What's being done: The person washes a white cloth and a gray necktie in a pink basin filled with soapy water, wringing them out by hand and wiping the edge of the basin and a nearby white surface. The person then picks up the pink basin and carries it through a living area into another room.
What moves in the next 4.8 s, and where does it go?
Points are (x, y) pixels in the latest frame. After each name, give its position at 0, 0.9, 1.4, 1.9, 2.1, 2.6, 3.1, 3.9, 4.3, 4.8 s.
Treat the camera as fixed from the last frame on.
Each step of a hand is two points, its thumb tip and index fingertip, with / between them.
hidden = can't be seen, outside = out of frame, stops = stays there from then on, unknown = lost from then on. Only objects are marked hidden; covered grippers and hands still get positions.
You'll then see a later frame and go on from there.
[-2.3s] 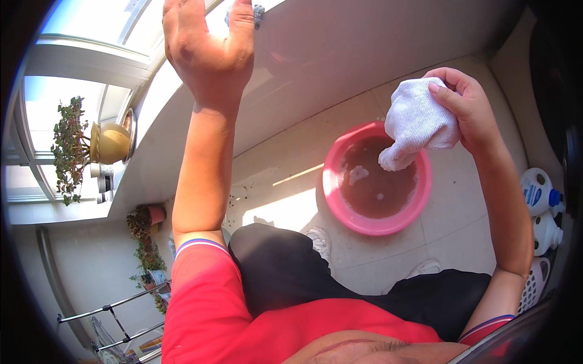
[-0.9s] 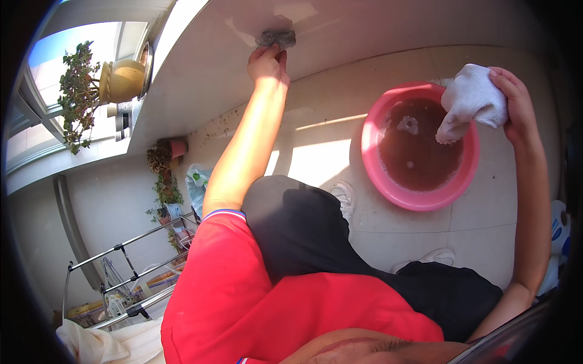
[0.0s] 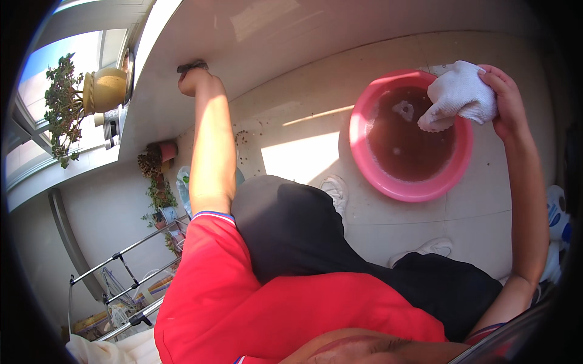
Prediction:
white cloth: (460, 94) (473, 107) (479, 107) (483, 90) (493, 89) (481, 83) (464, 69) (508, 119) (490, 129) (486, 127)
small gray cloth: (191, 66) (228, 25) outside (317, 22) outside (289, 12) (316, 45) (409, 80) (419, 116) (414, 116)
left hand: (194, 66)/(197, 57) outside outside (324, 22)/(326, 22) (299, 0)/(299, 1) (290, 16)/(292, 16) (311, 38)/(313, 34) (413, 51)/(417, 50) (396, 134)/(412, 119) (409, 113)/(411, 113)
right hand: (481, 71)/(473, 69) (509, 79)/(495, 72) (504, 78)/(492, 71) (513, 63)/(497, 55) (535, 70)/(516, 57) (506, 57)/(491, 51) (492, 42)/(478, 36) (541, 74)/(525, 64) (549, 80)/(536, 69) (545, 73)/(532, 63)

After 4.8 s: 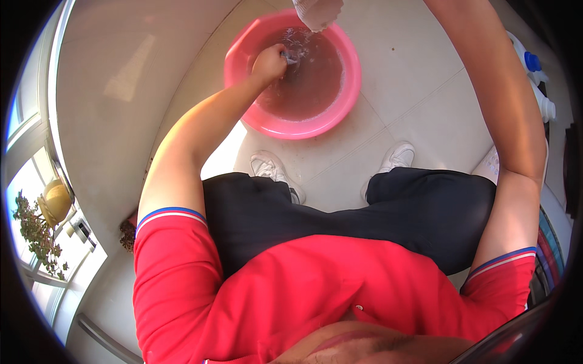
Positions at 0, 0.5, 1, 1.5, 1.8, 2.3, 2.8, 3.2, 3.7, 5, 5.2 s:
white cloth: (318, 12) (320, 25) (320, 30) (306, 41) (290, 51) (284, 58) (293, 66) (293, 73) (286, 70) (300, 77) (300, 77)
small gray cloth: (291, 57) (284, 65) (282, 71) (277, 64) (260, 67) (237, 74) (242, 80) (247, 85) (252, 91) hidden hidden
left hand: (283, 58)/(287, 56) (279, 53)/(276, 46) (277, 77)/(281, 59) (291, 60)/(281, 64) (280, 41)/(287, 49) (263, 42)/(269, 53) (285, 82)/(278, 53) (267, 80)/(272, 67) (266, 69)/(265, 66) (270, 60)/(276, 59) (277, 58)/(274, 67)
right hand: outside outside outside outside outside (314, 32)/(319, 21) (317, 85)/(300, 60) (319, 87)/(312, 72) (322, 65)/(308, 51) outside/(298, 28) (306, 5)/(303, 29)

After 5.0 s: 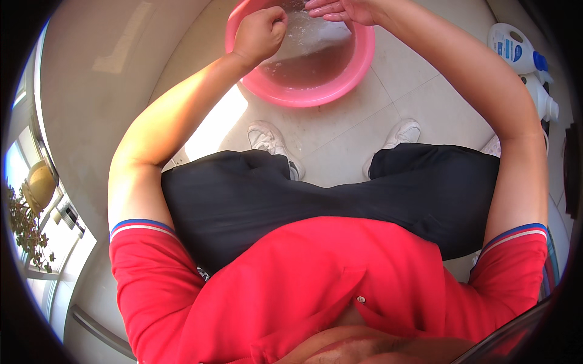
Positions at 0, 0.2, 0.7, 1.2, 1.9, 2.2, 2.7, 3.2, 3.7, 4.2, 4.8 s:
small gray cloth: hidden hidden hidden hidden hidden (289, 33) hidden hidden hidden hidden outside
left hand: (280, 22)/(285, 22) (287, 21)/(283, 31) (291, 17)/(290, 17) (299, 17)/(291, 33) (305, 29)/(284, 41) (301, 40)/(287, 37) (291, 9)/(281, 23) (287, 14)/(293, 19) (303, 4)/(286, 19) (306, 12)/(288, 30) outside
right hand: outside outside outside/(318, 1) outside/(320, 8) outside outside/(321, 6) outside/(324, 6) outside/(327, 4) outside/(325, 6) outside (332, 9)/(334, 16)

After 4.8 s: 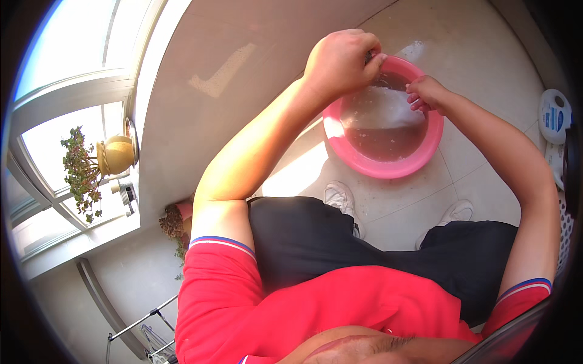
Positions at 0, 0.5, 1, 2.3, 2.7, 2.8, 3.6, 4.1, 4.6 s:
white cloth: (383, 107) (383, 107) (378, 106) (383, 99) (398, 96) (400, 97) (391, 103) (381, 104) (394, 114)
small gray cloth: (370, 56) outside (156, 5) hidden hidden hidden hidden hidden hidden
left hand: (376, 60)/(369, 55) outside (364, 113)/(362, 84) (361, 86)/(375, 82) (397, 93)/(398, 79) (402, 96)/(397, 80) (375, 82)/(388, 85) (356, 80)/(370, 84) (389, 102)/(376, 91)
right hand: (405, 87)/(406, 94) (398, 88)/(399, 94) (397, 123)/(387, 98) (383, 81)/(376, 87) (396, 68)/(385, 81) (394, 72)/(385, 83) (392, 92)/(385, 104) (377, 91)/(379, 99) (399, 132)/(390, 116)

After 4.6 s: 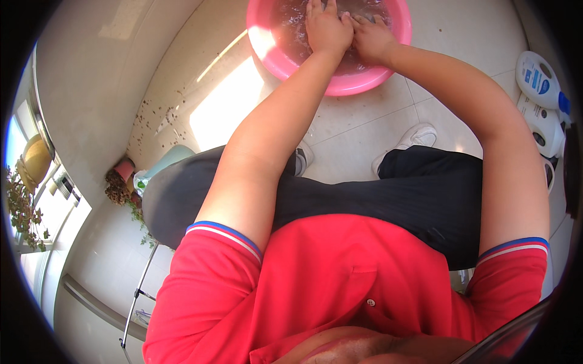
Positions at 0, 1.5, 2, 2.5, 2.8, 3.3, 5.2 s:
white cloth: (349, 25) (353, 4) (378, 5) (377, 18) (376, 25) (341, 14) hidden
left hand: (342, 11)/outside outside outside outside outside (344, 7)/outside outside
right hand: (352, 46)/(342, 27) outside outside outside outside (360, 26)/(349, 6) outside

